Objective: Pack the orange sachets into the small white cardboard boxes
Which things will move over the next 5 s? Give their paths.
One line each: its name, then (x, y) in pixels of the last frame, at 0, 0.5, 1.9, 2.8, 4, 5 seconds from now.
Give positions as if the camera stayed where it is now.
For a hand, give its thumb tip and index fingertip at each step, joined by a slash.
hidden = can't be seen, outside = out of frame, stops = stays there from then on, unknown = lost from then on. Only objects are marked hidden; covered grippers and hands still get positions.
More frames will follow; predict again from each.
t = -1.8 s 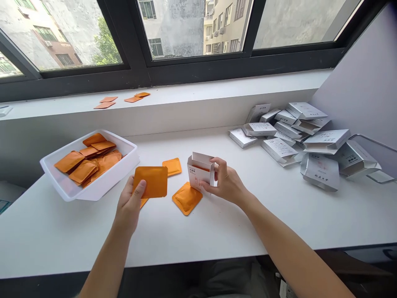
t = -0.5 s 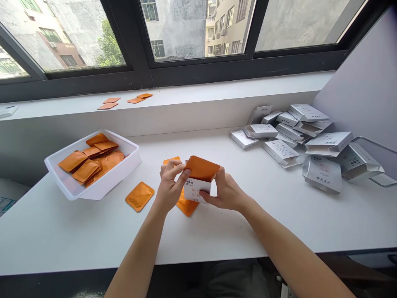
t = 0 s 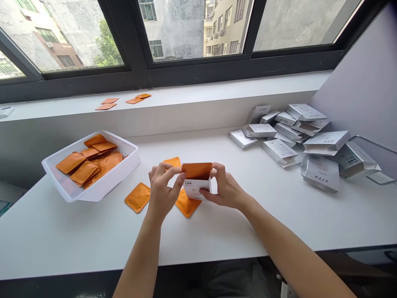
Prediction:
orange sachet: (187, 204) (187, 204) (198, 164) hidden hidden hidden
orange sachet: (172, 164) (172, 164) (172, 164) (172, 164) (168, 167) (164, 163)
small white cardboard box: (198, 187) (200, 176) (197, 181) (198, 176) (218, 154) (207, 165)
left hand: (183, 173)/(183, 175) (180, 174)/(178, 167) (185, 171)/(185, 166) (182, 171)/(181, 168) (164, 163)/(169, 158) (159, 164)/(154, 157)
right hand: (202, 189)/(206, 172) (205, 183)/(212, 165) (203, 183)/(208, 166) (204, 182)/(209, 166) (213, 168)/(230, 154) (207, 174)/(219, 160)

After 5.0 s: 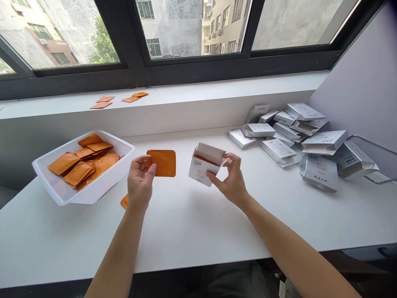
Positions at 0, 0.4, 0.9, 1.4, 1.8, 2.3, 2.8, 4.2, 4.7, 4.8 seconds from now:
orange sachet: (161, 163) (187, 166) (193, 177) hidden hidden hidden hidden hidden hidden hidden
orange sachet: (125, 201) (125, 201) (125, 201) (125, 201) (136, 199) (157, 194) (213, 165) (199, 165) hidden hidden
small white cardboard box: (206, 165) (191, 185) (194, 182) (204, 165) (209, 160) (199, 173) (207, 173) (200, 175) stops
left hand: (156, 165)/(152, 157) (176, 170)/(181, 164) (185, 175)/(194, 176) (147, 177)/(149, 177) (143, 206)/(127, 185) (153, 193)/(154, 186) (199, 162)/(199, 164) (202, 164)/(200, 167) (191, 168)/(187, 181) (191, 168)/(187, 181)
right hand: (206, 175)/(219, 160) (198, 190)/(203, 171) (197, 190)/(202, 172) (209, 174)/(222, 158) (209, 173)/(224, 159) (207, 177)/(218, 162) (211, 176)/(222, 160) (201, 181)/(207, 165) (200, 182)/(205, 168) (200, 182)/(204, 170)

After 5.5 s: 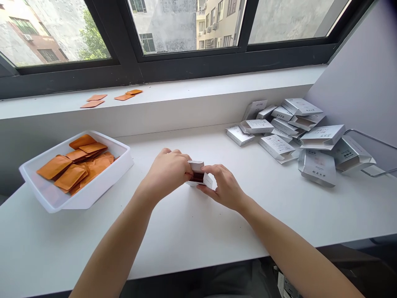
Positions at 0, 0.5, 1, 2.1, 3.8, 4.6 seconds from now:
small white cardboard box: (197, 175) (202, 170) (202, 172) (196, 181) (309, 131) hidden
left hand: (196, 170)/(191, 181) (170, 156)/(173, 156) (184, 166)/(188, 163) (184, 175)/(197, 169) (192, 200)/(193, 206) (208, 203)/(211, 190)
right hand: (199, 185)/(201, 171) (211, 171)/(214, 161) (209, 173)/(207, 164) (201, 181)/(202, 170) (306, 145)/(315, 140) (303, 125)/(302, 126)

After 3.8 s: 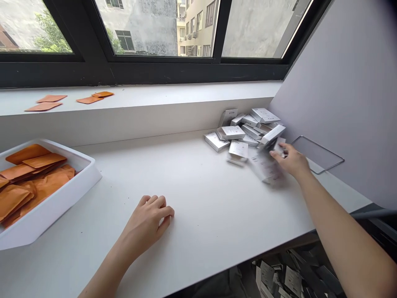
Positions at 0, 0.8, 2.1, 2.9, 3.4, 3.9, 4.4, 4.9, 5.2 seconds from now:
small white cardboard box: hidden (178, 204) (205, 206) (168, 182) (178, 199) (173, 207) (175, 208) (171, 210) (175, 208)
small white cardboard box: hidden (268, 149) (258, 187) stops
left hand: (168, 213)/(170, 220) (185, 214)/(188, 200) (177, 212)/(179, 196) (144, 180)/(165, 187) (168, 201)/(170, 195) (158, 197)/(168, 194) (160, 199)/(171, 192) (166, 203)/(168, 197) (172, 212)/(178, 195)
right hand: (270, 149)/(277, 145) (267, 131)/(267, 132) (204, 186)/(204, 173) (172, 213)/(169, 176) (175, 202)/(187, 177) (174, 210)/(182, 188) (174, 210)/(178, 190) (170, 213)/(171, 200) (174, 208)/(176, 197)

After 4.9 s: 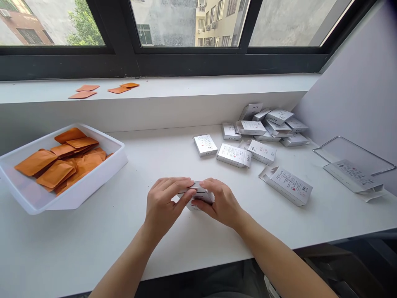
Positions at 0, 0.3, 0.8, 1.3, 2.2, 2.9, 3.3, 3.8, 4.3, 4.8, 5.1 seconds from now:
small white cardboard box: (197, 196) (201, 196) (196, 182) (191, 181) (198, 189) (197, 197) (193, 195) (191, 204) (192, 199) (189, 190) (192, 190)
left hand: (192, 189)/(194, 184) (197, 199)/(204, 183) (181, 179)/(187, 171) (187, 188)/(189, 178) (186, 191)/(188, 185) (177, 202)/(186, 198) (183, 194)/(185, 183) (177, 178)/(183, 196) (188, 196)/(182, 190) (176, 179)/(172, 174) (180, 181)/(176, 169)
right hand: (195, 200)/(198, 186) (198, 195)/(201, 185) (208, 191)/(202, 198) (207, 181)/(205, 164) (204, 192)/(198, 178) (199, 199)/(193, 185) (206, 193)/(205, 182) (199, 210)/(199, 189) (196, 207)/(205, 193) (191, 179)/(200, 167) (197, 176)/(203, 169)

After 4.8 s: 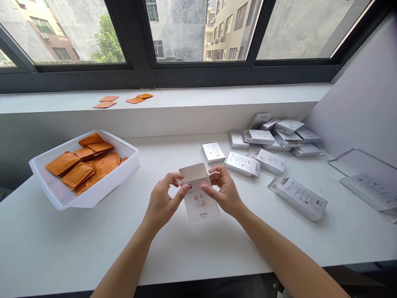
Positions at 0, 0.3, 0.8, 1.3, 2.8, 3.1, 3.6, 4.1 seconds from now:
small white cardboard box: (200, 195) (202, 197) (192, 191) (166, 145) stops
small white cardboard box: (213, 153) (213, 153) (213, 153) (213, 153) (192, 192) (202, 190) (200, 194) (197, 197)
left hand: (186, 184)/(182, 179) (190, 186)/(186, 175) (183, 180)/(177, 172) (172, 172)/(168, 166) (191, 189)/(187, 174) (190, 190)/(191, 178) (185, 184)/(183, 175) (187, 190)/(186, 195)
right hand: (201, 185)/(209, 174) (207, 183)/(212, 176) (209, 177)/(209, 167) (208, 186)/(205, 185) (196, 198)/(192, 182) (204, 186)/(209, 174) (201, 190)/(208, 187) (195, 203)/(198, 191)

